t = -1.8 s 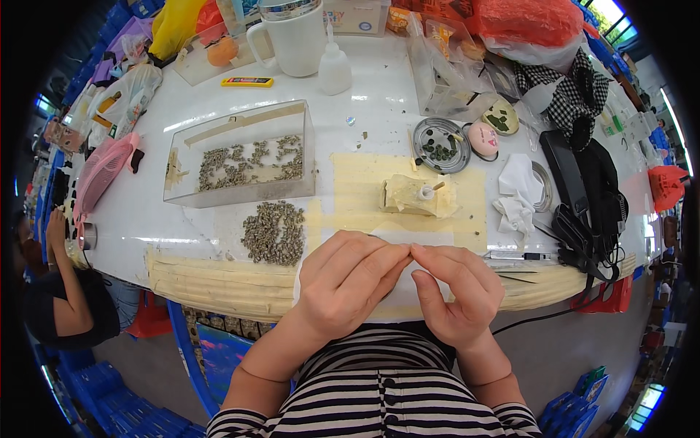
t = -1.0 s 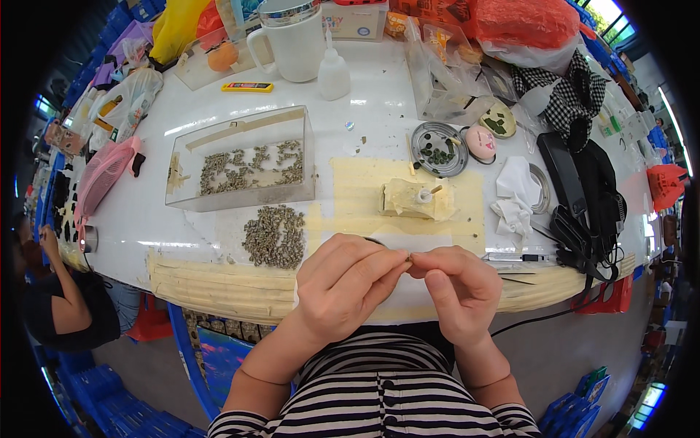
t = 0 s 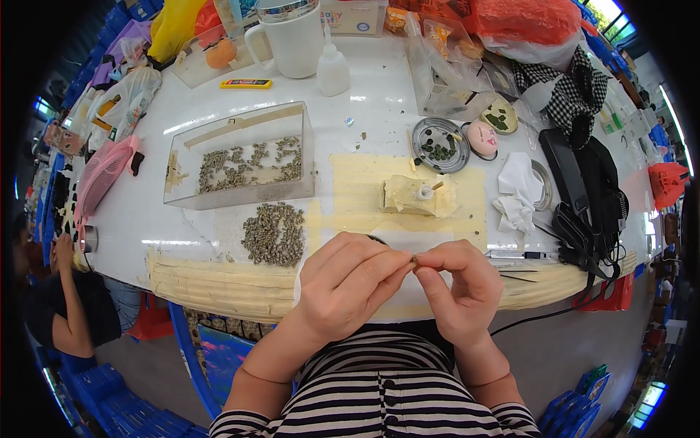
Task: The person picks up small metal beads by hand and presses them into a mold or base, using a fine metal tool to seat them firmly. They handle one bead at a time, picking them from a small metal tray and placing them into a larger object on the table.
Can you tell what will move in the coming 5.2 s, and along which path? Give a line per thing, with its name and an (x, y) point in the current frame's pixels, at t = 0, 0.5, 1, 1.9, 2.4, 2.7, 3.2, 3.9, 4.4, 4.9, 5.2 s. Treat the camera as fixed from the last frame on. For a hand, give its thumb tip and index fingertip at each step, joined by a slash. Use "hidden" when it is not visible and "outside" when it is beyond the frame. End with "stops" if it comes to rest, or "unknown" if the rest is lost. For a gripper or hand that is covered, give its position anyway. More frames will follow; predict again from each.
left hand: (402, 264)/(404, 253) (400, 262)/(403, 248) (405, 268)/(410, 256) (401, 267)/(406, 252) (397, 261)/(400, 250) (401, 267)/(406, 255) (401, 261)/(403, 249) (403, 263)/(406, 254) (402, 261)/(403, 252) (407, 274)/(416, 266) (402, 265)/(408, 256)

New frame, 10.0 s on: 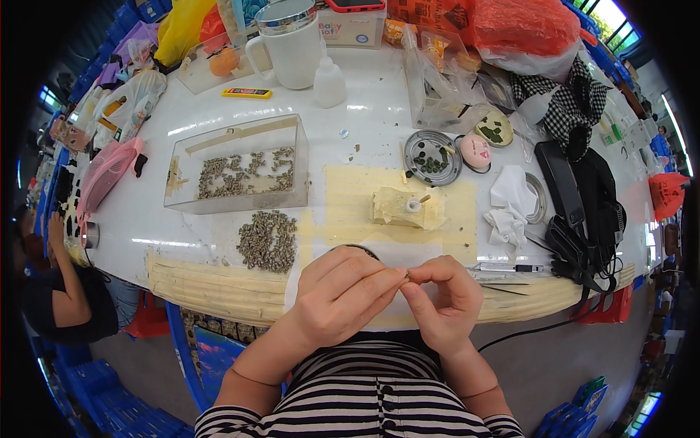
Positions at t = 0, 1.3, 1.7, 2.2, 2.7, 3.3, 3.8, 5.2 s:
right hand: (398, 287)/(408, 274) (411, 277)/(411, 279) (411, 278)/(406, 280) (406, 286)/(409, 276) (404, 287)/(405, 266) (411, 284)/(408, 263) stops

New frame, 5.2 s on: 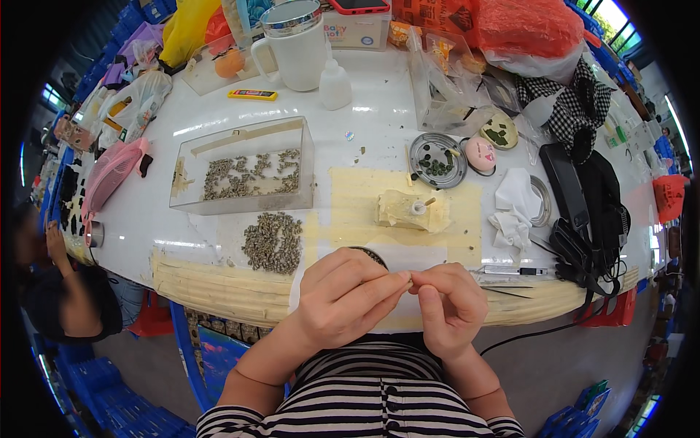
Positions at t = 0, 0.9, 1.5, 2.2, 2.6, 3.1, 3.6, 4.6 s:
left hand: (396, 284)/(406, 275) (398, 284)/(406, 275) (397, 282)/(401, 272) (405, 290)/(412, 280) (404, 294)/(415, 283) (399, 283)/(408, 273) (396, 275)/(402, 266) (352, 275)/(352, 267)
right hand: (416, 285)/(413, 272) (409, 284)/(419, 278) (411, 294)/(411, 277) (421, 279)/(420, 282) (419, 281)/(414, 284) (418, 288)/(419, 274) (417, 286)/(416, 267) (439, 199)/(444, 194)

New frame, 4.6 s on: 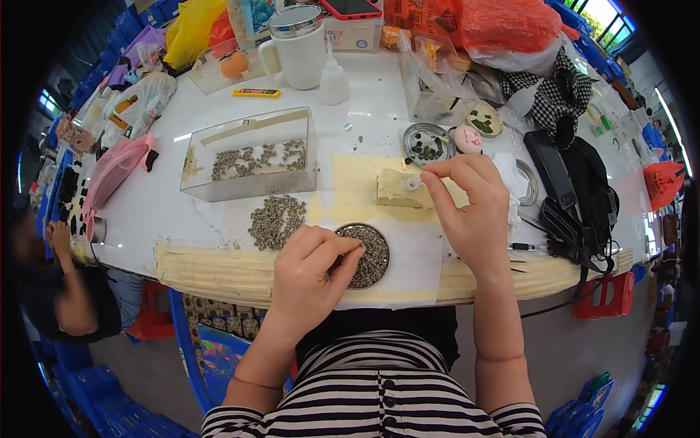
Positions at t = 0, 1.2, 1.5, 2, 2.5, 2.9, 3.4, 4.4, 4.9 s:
crumpled white tissue: (510, 184) (519, 173) (516, 174) (535, 228) (532, 234) (528, 236) (524, 236) (514, 233) (514, 233)
short wooden stick: (420, 178) (560, 228) (559, 229) (556, 232) (550, 238) (548, 243) (576, 250) (544, 255) (537, 246)
left hand: (354, 253)/(354, 244) (497, 215)/(507, 203) (499, 200)/(501, 195) (528, 234)/(529, 230) (524, 250)/(526, 241) (518, 252)/(515, 253) (518, 237)/(518, 235) (483, 279)/(504, 259) (462, 299)/(479, 289)
right hand: (431, 178)/(436, 173) (565, 227)/(559, 226) (565, 229)/(559, 226) (564, 231)/(553, 229) (559, 234)/(549, 235) (555, 239)/(546, 240) (586, 247)/(573, 247) (553, 246)/(535, 250) (546, 240)/(535, 243)

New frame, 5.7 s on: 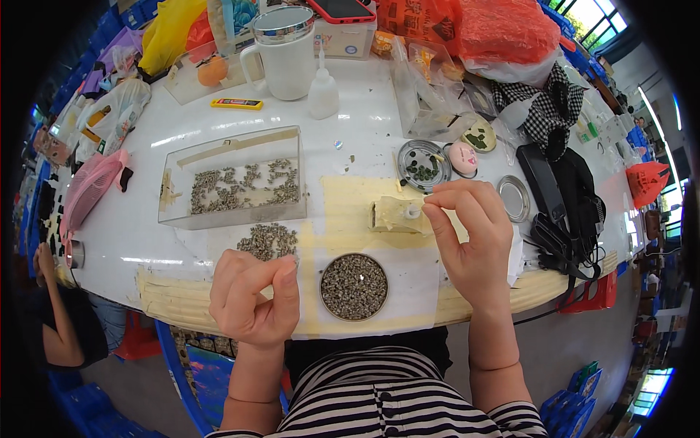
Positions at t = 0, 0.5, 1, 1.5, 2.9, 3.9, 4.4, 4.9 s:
crumpled white tissue: (514, 252) (514, 252) (501, 247) (511, 202) (499, 218) stops
left hand: (282, 259)/(282, 260) (282, 264)/(280, 265) (287, 256)/(287, 263) (282, 252)/(286, 257) outside/(382, 382) outside outside outside
right hand: (430, 209)/(439, 202) (507, 262)/(530, 229) (501, 260)/(513, 237) (510, 214)/(520, 194) outside outside/(595, 423) (566, 405)/(592, 276) (564, 337)/(586, 270)

